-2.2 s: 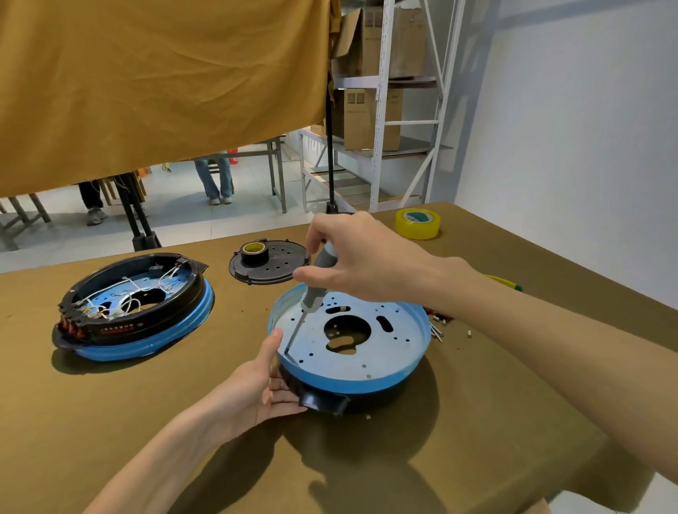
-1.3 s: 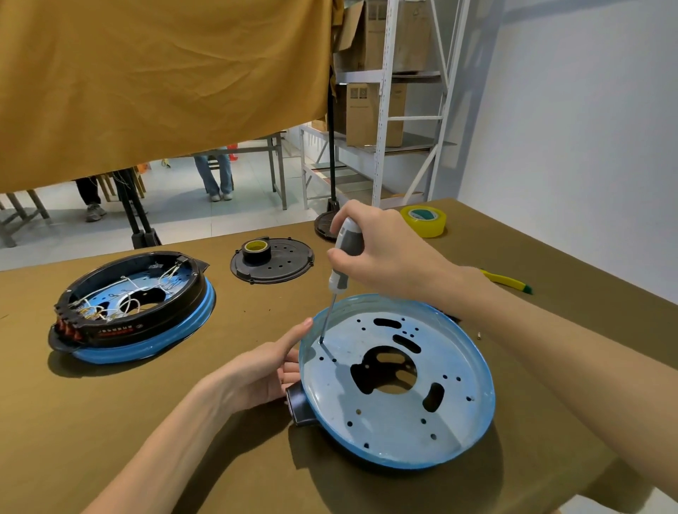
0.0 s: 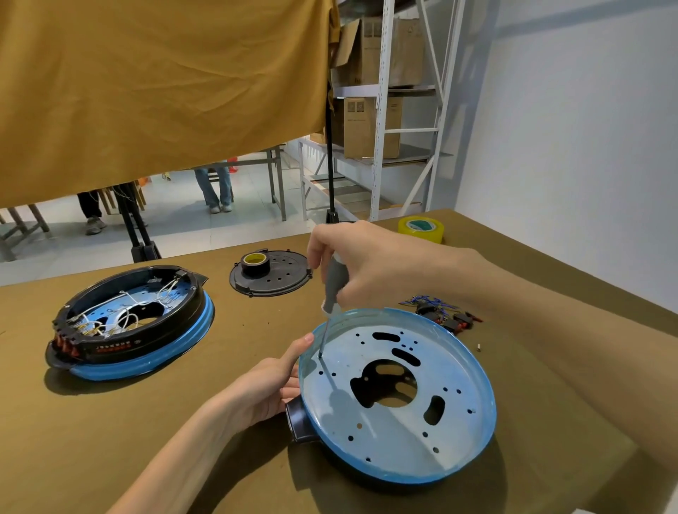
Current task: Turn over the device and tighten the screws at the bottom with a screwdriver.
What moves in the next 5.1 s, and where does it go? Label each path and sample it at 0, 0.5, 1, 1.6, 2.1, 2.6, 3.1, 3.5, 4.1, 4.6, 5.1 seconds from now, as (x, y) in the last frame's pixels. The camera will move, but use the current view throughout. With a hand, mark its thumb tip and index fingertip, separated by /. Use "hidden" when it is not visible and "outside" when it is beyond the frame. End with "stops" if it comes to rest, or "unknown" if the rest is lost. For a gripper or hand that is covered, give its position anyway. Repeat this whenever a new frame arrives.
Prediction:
gray-handled screwdriver: (332, 300) (328, 299) (337, 304) (323, 302) (325, 298) (330, 308) (332, 294) (342, 274) (329, 275) (314, 274) (323, 278)
blue perforated round metal plate: (396, 392) (397, 391) (397, 391) (397, 391) (397, 392) (397, 393) (400, 393) (390, 376) stops
black plastic ring housing: (301, 422) (302, 421) (302, 421) (302, 420) (301, 420) (301, 422) (304, 422) (357, 450) stops
left hand: (317, 336)/(323, 379) (319, 333)/(321, 371) (317, 337)/(326, 379) (316, 336)/(324, 378) (316, 336)/(325, 376) (317, 337)/(318, 382) (302, 328)/(320, 382) (302, 362)/(314, 366) stops
right hand: (334, 300)/(315, 264) (314, 295)/(315, 265) (315, 278)/(347, 266) (321, 306)/(308, 273) (308, 299)/(317, 268) (301, 278)/(322, 254) (316, 278)/(320, 257) (330, 245)/(344, 233) (314, 253)/(319, 230) (300, 263)/(304, 230) (297, 251)/(323, 231)

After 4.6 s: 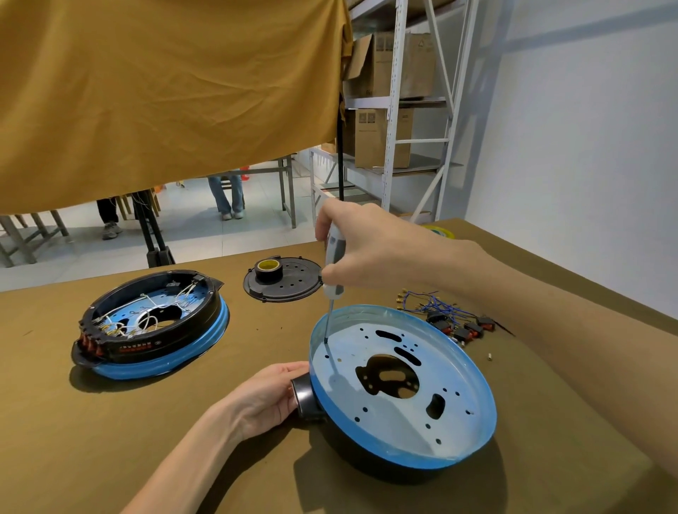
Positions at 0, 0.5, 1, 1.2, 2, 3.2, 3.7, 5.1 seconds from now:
gray-handled screwdriver: (333, 281) (341, 284) (340, 305) (337, 311) (418, 273) (456, 376) stops
blue perforated round metal plate: (402, 385) (401, 384) (394, 403) (395, 407) (364, 379) (353, 346) (370, 342) (383, 341)
black plastic ring housing: (366, 459) (367, 458) (299, 436) (301, 443) (353, 460) (303, 404) (329, 401) (333, 383)
left hand: (316, 368)/(331, 371) (316, 368)/(331, 371) (304, 388)/(319, 396) (314, 351)/(314, 393) (300, 341)/(303, 365) (274, 336)/(295, 376) (295, 367)/(306, 367) (306, 374)/(321, 378)
right hand: (317, 270)/(321, 239) (314, 259)/(339, 239) (323, 284)/(335, 263) (333, 304)/(323, 268) (426, 269)/(419, 281) (313, 375)/(325, 362) (330, 378)/(328, 359) (332, 407)/(319, 349)

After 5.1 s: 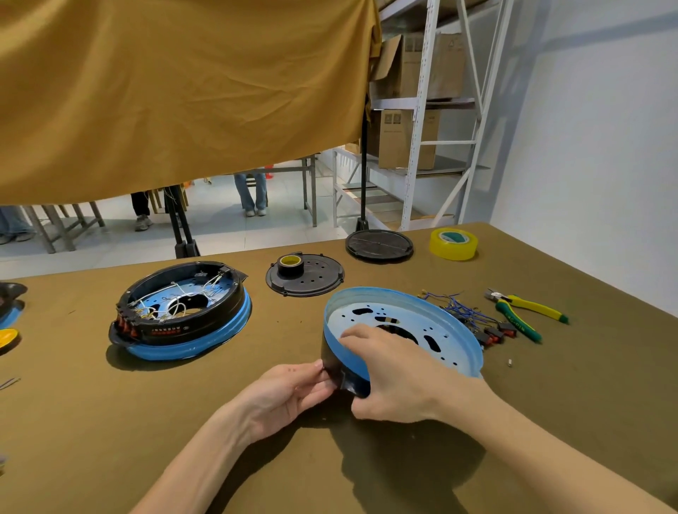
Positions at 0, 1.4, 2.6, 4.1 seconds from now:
blue perforated round metal plate: (402, 339) (399, 359) (392, 358) (391, 363)
black plastic ring housing: (350, 377) (388, 429) stops
left hand: (324, 366)/(338, 372) (346, 362)/(359, 376) (311, 352)/(319, 351) (310, 346)/(315, 348)
right hand: (348, 399)/(338, 342) (500, 359)/(496, 352) (319, 365)/(317, 364) (359, 334)/(357, 337)

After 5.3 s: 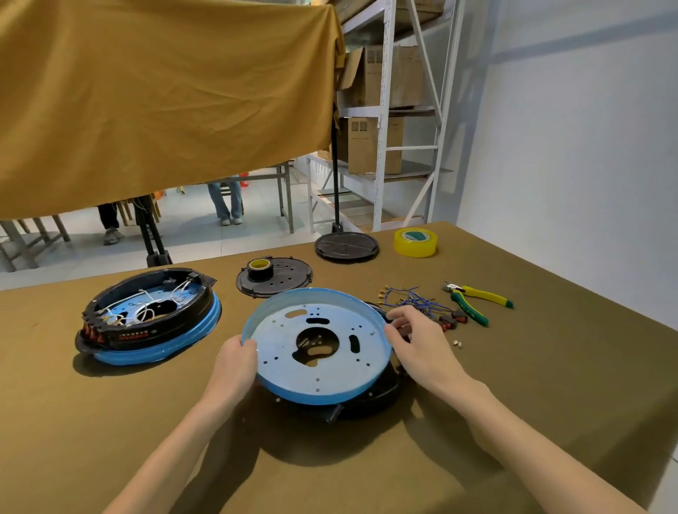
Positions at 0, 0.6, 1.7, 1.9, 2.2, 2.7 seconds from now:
blue perforated round metal plate: (316, 346) (221, 292) (315, 338) (311, 345) stops
black plastic ring housing: (362, 401) (349, 363) (373, 355) (339, 339) (332, 346) (333, 384)
left hand: (251, 340)/(259, 344) (201, 322)/(183, 290) (282, 374)/(272, 325) (301, 369)/(278, 317) (271, 340)/(267, 324) (278, 369)/(270, 372)
right hand: (385, 323)/(385, 318) (356, 412)/(357, 407) (386, 401)/(383, 397) (380, 356)/(377, 351) (390, 309)/(381, 312) (379, 334)/(371, 333)

